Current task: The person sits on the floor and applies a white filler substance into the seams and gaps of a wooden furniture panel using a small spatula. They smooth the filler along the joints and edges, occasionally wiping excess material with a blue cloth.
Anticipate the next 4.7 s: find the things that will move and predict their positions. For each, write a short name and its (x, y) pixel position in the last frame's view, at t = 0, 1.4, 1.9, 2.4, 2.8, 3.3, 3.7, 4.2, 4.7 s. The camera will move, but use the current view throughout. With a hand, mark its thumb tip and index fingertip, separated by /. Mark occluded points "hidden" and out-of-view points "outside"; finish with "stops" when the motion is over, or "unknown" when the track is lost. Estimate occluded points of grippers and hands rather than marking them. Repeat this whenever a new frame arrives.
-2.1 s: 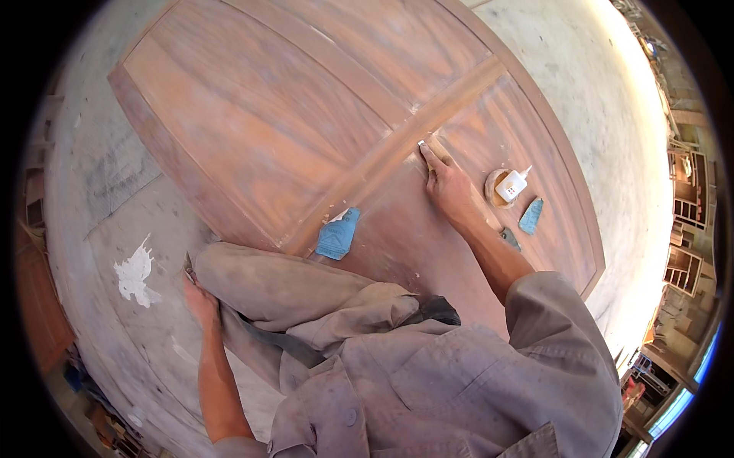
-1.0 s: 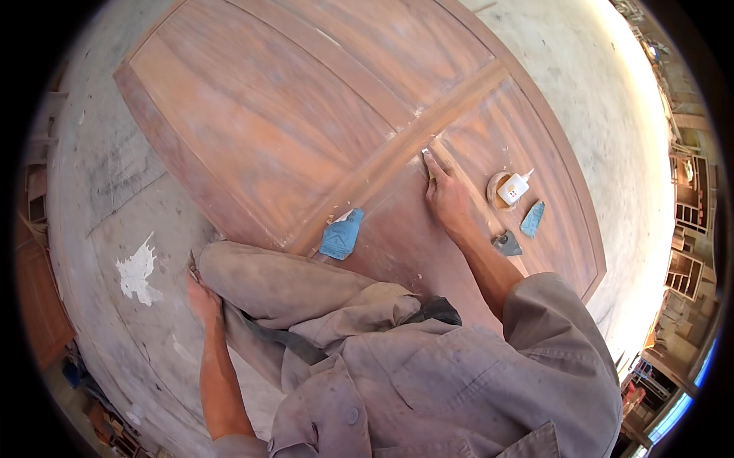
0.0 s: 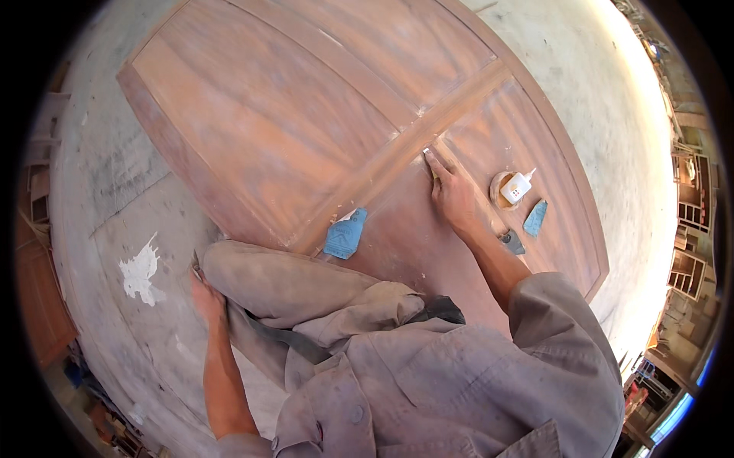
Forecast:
small yellow-handled metal spatula: (430, 161) (431, 169) (432, 170) (435, 165) (437, 150) (444, 180) (437, 156) (433, 160) (435, 164)
right hand: (440, 181)/(429, 157) (434, 177)/(427, 155) (435, 180)/(430, 157) (438, 175)/(433, 150) (438, 164)/(436, 142) (447, 188)/(440, 165) (442, 173)/(436, 151) stops

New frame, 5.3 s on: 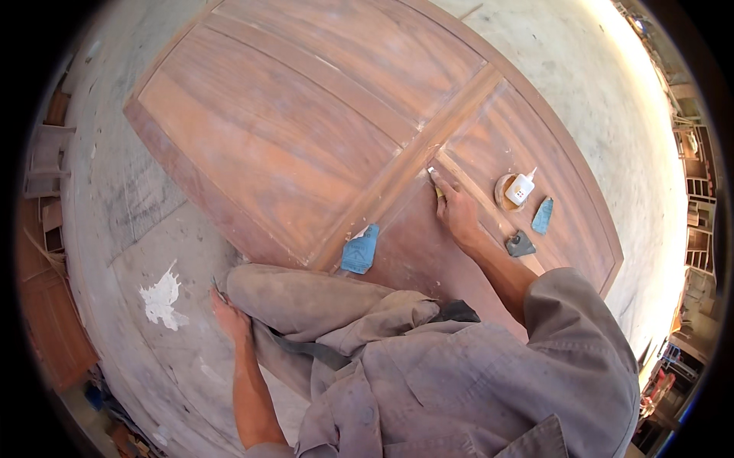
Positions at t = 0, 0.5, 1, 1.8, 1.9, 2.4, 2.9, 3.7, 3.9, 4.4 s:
small yellow-handled metal spatula: (436, 182) (423, 185) (450, 86) (444, 85) stops
folded blue and white sanding cloth: (218, 290) (216, 289) (224, 223) (427, 187) (426, 190) (434, 182) (440, 173) (437, 172) (430, 190) (427, 192)
left hand: (227, 295)/(212, 286) (226, 297)/(212, 286) (242, 245)/(224, 218) (407, 203)/(427, 171) (409, 202)/(427, 170) (418, 199)/(435, 163) (420, 195)/(437, 160) (420, 196)/(435, 162) (415, 200)/(430, 166) (416, 202)/(429, 169)
right hand: (439, 196)/(433, 173) (431, 191)/(429, 168) (449, 97)/(457, 79) (443, 103)/(449, 83) stops

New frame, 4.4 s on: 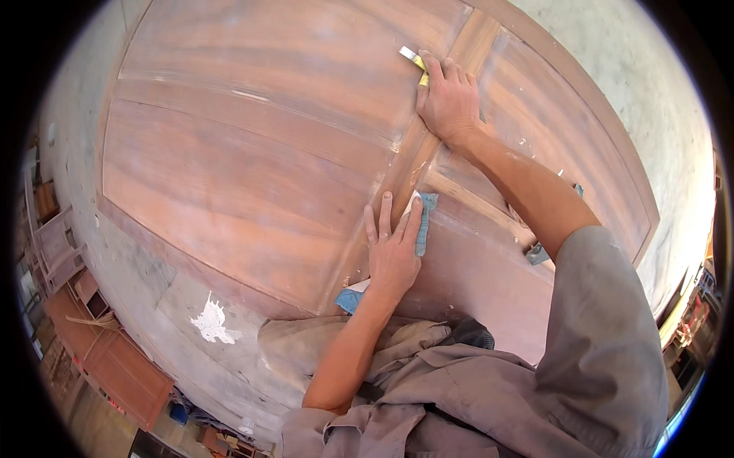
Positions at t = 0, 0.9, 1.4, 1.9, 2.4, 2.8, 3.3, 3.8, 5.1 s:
folded blue and white sanding cloth: (423, 219) (416, 218) (426, 204) (432, 195) (432, 198) (422, 219) (433, 183) (428, 203) (423, 226)
left hand: (413, 230)/(419, 191) (401, 232)/(411, 192) (409, 224)/(421, 184) (412, 222)/(423, 181) (414, 219)/(425, 178) (406, 242)/(416, 201) (415, 215)/(426, 175) (417, 216)/(426, 172) (412, 225)/(423, 187)

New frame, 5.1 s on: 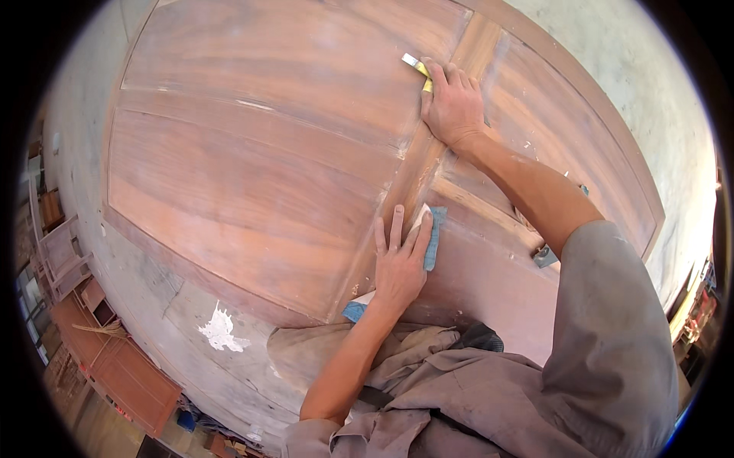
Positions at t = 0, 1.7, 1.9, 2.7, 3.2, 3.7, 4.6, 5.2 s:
small yellow-handled metal spatula: (420, 68) (429, 67) (424, 65) (422, 181) (424, 181) (422, 185) (416, 166) (416, 173)
folded blue and white sanding cloth: (431, 232) (315, 231) (282, 209) stops
left hand: (420, 231)/(430, 193) (332, 247)/(311, 218) (298, 229)/(272, 204) stops
right hand: (428, 84)/(426, 57) (434, 88)/(432, 60) (434, 88)/(427, 62) (432, 203)/(410, 174) (433, 201)/(410, 176) (433, 202)/(408, 175) (428, 192)/(404, 164) (428, 195)/(403, 170)

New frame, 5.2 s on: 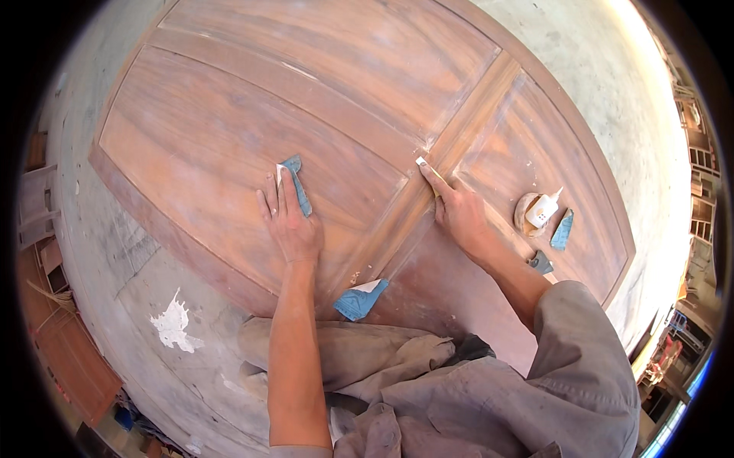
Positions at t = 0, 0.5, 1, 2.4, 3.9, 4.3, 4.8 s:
small yellow-handled metal spatula: (431, 172) (431, 182) (429, 184) (425, 183) (425, 178) (429, 192) (430, 193)
right hand: (437, 195)/(421, 166) (441, 205)/(422, 174) (437, 208)/(419, 178) (437, 204)/(416, 176) (438, 205)/(418, 174) (436, 211)/(419, 183) (438, 214)/(420, 186)

